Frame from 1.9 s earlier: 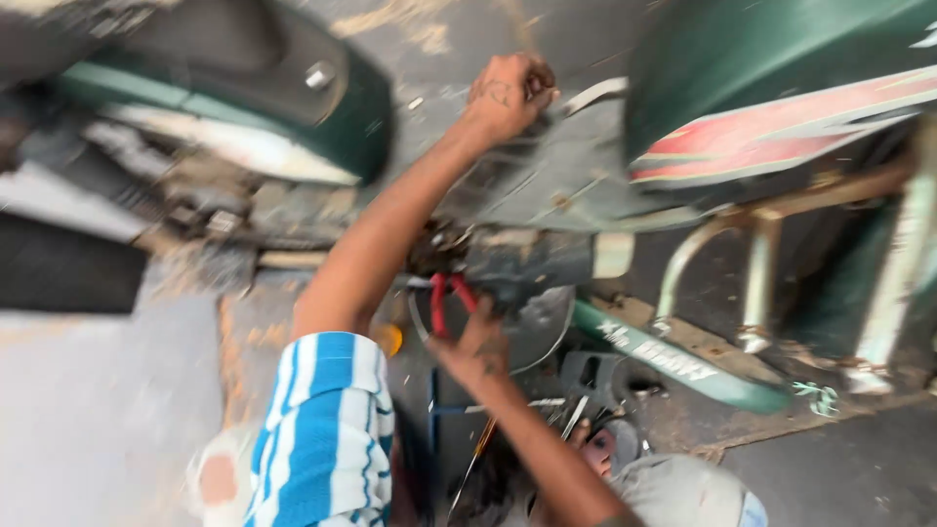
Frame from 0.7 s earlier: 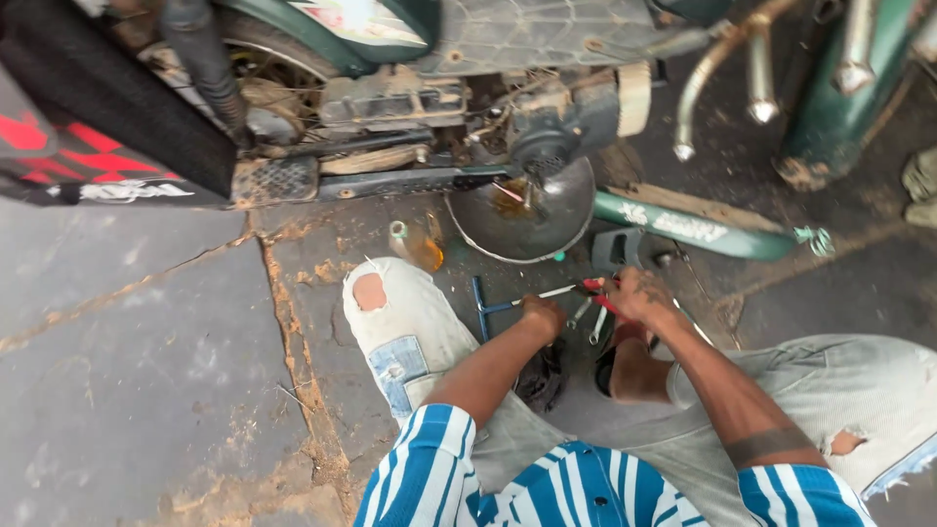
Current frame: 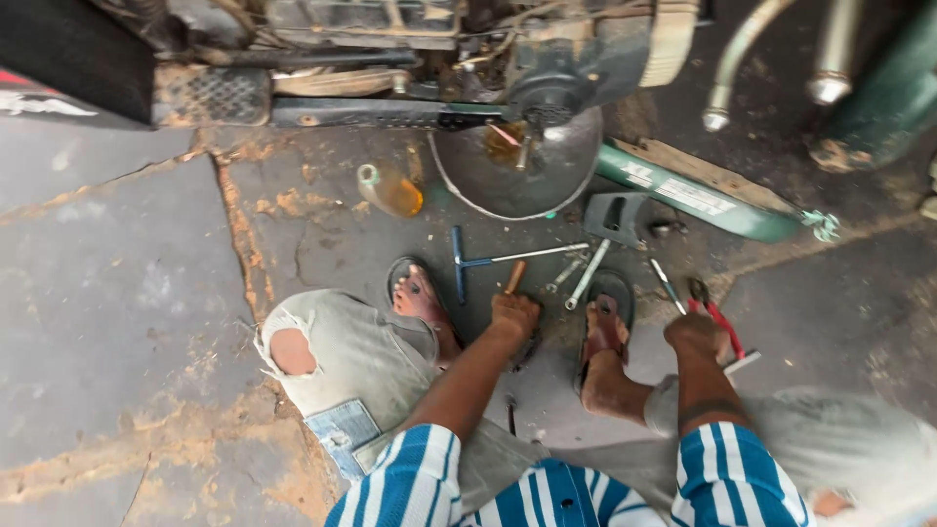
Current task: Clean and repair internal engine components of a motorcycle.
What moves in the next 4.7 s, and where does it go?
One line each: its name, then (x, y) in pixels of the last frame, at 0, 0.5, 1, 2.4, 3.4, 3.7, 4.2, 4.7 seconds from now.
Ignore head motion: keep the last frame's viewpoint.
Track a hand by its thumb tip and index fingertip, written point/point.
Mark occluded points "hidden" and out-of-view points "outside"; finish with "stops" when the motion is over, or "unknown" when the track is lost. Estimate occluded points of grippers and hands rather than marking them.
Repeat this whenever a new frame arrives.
red-handled pliers: (712, 312) (670, 323) stops
round metal basin: (515, 164) (515, 164) (515, 164) (515, 164) (531, 166) (526, 180) (528, 180) (512, 190)
blue T-handle socket wrench: (486, 261) (486, 261) (486, 261) (486, 261) (486, 261) (502, 305) stops
orange-handled screwdriver: (515, 278) (526, 305) stops
left hand: (525, 318)/(528, 311) (548, 361)/(544, 357) (557, 382)/(555, 380) (508, 352)/(526, 328) (508, 366)/(510, 326) (507, 330)/(507, 302) (405, 172)/(347, 147) (405, 188)/(352, 173)
right hand: (681, 326)/(691, 321) (574, 243)/(590, 243) (533, 229)/(545, 222) (501, 279)/(504, 268) (530, 220)/(528, 227) (532, 242)/(529, 251) (542, 253)/(543, 261) (547, 237)/(555, 229)

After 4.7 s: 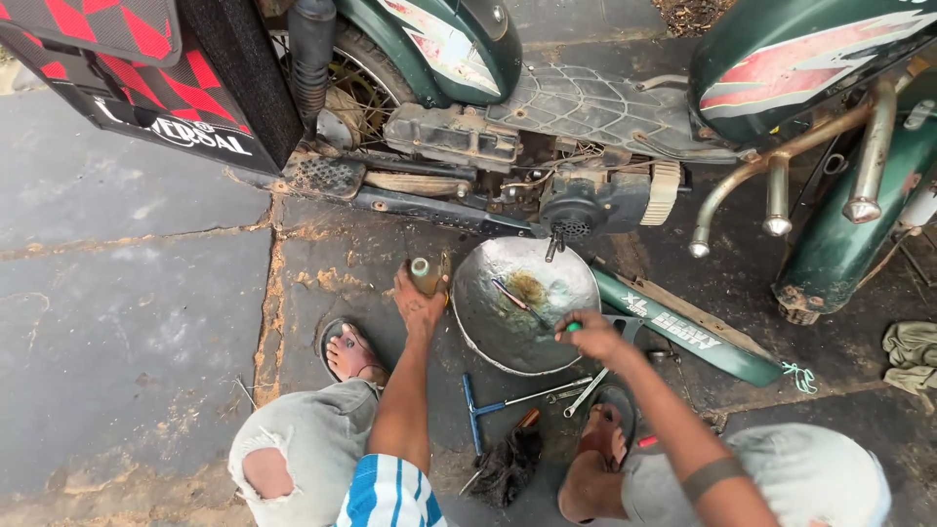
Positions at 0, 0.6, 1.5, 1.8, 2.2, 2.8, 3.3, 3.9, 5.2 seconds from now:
plastic bottle of amber liquid: (425, 281) (485, 342) (529, 320) (521, 320) (515, 318) (512, 316) (490, 324) (457, 295) hidden
green bottle cap: (572, 326) (550, 320) (542, 303) (536, 298) (531, 296) (544, 290) (531, 300) (468, 278) hidden
left hand: (447, 278)/(406, 258) (502, 358)/(481, 307) (543, 346)/(536, 287) (532, 341)/(525, 287) (525, 334)/(523, 285) (524, 345)/(511, 280) (495, 345)/(485, 274) (451, 310)/(440, 234) (386, 231)/(453, 201)
right hand: (557, 340)/(563, 336) (539, 332)/(536, 301) (551, 321)/(537, 298) (532, 317)/(547, 296) (524, 315)/(524, 293) (532, 311)/(535, 287) (529, 321)/(530, 291) (465, 283)/(472, 270) (511, 464)/(513, 436)

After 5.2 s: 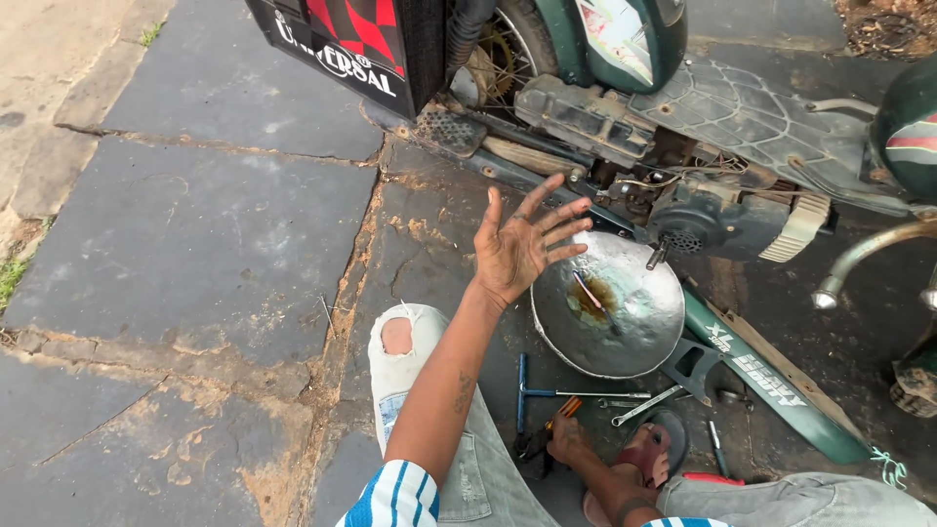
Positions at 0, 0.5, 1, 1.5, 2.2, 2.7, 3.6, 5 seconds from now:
dark greasy rag: (536, 449) (596, 303) (614, 290) (644, 282) (655, 304) (643, 293) (517, 407) (516, 453)
left hand: (486, 191)/(561, 176) (512, 216)/(580, 210) (564, 259)/(633, 293) (560, 255)/(610, 286) (628, 344)/(621, 243) (592, 284)/(629, 289) (605, 302)/(570, 292) (623, 215)/(628, 211)
right hand: (537, 454)/(547, 428) (614, 303)/(611, 278) (604, 286)/(613, 276) (665, 280)/(654, 266) (682, 269)/(656, 274) (637, 278)/(646, 270) (524, 390)/(534, 364) (656, 372)/(656, 335)

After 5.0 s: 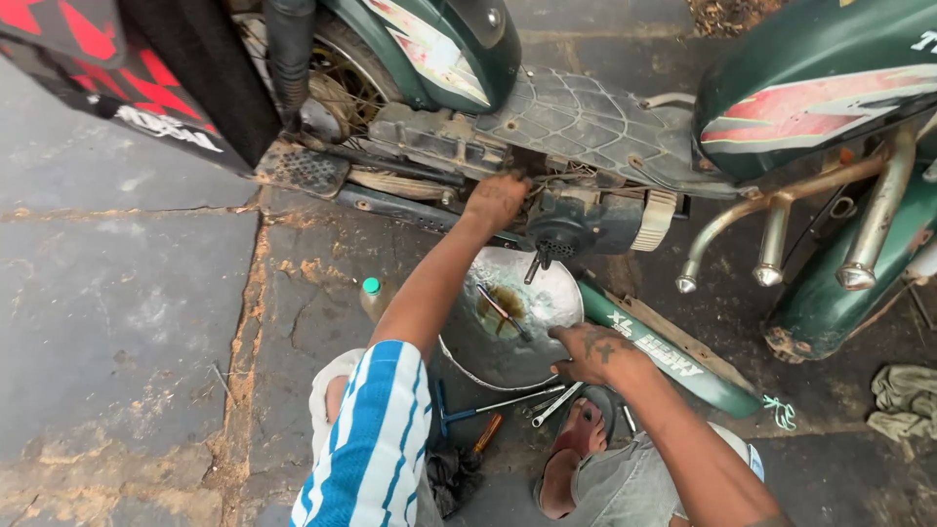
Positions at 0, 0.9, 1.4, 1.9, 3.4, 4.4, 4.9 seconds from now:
grimy metal carburetor: hidden hidden hidden (524, 196) (506, 195) (499, 202) (497, 199)
left hand: (505, 208)/(510, 202) (517, 179)/(527, 162) (513, 190)/(518, 182) (546, 162)/(518, 185) (493, 220)/(499, 201) (509, 253)/(500, 217) (489, 215)/(488, 198)
right hand: (552, 370)/(550, 330) (535, 371)/(534, 333) (536, 368)/(537, 329) (512, 228)/(513, 216) (516, 169)/(514, 179) (501, 188)/(500, 185) (507, 183)/(505, 187)

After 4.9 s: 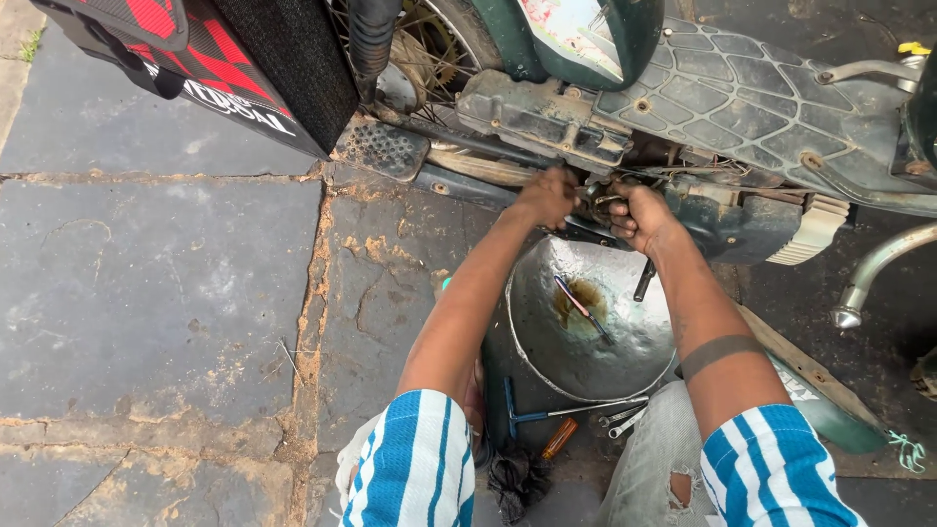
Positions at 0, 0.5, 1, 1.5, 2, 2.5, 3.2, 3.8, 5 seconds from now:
left hand: (588, 217)/(584, 195) (584, 199)/(590, 184) (578, 208)/(584, 186) (585, 226)/(585, 194) (613, 238)/(590, 200) (601, 229)/(591, 192) (606, 234)/(586, 180) (596, 212)/(587, 183) (612, 218)/(584, 169)
right hand: (614, 183)/(612, 188) (603, 205)/(609, 184) (598, 208)/(604, 177) (591, 220)/(608, 197) (504, 491)/(516, 485) outside (605, 224)/(611, 217) (600, 206)/(604, 208) (613, 188)/(615, 191)

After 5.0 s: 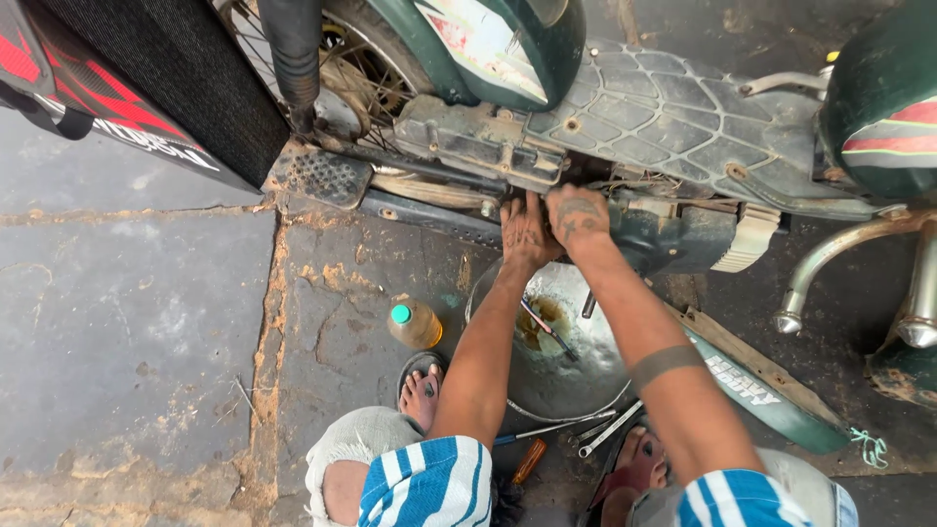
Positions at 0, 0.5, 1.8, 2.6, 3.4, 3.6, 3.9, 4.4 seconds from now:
left hand: (566, 235)/(535, 187) (569, 233)/(540, 197) (578, 249)/(536, 207) (564, 251)/(531, 209) (568, 254)/(530, 209) (568, 253)/(531, 207) (560, 252)/(533, 204) (558, 264)/(532, 213)
right hand: (565, 205)/(568, 207) (569, 221)/(556, 211) (581, 211)/(547, 201) (582, 221)/(569, 202) (567, 223)/(565, 211) (579, 229)/(574, 210) (577, 216)/(579, 224) (569, 245)/(574, 256)

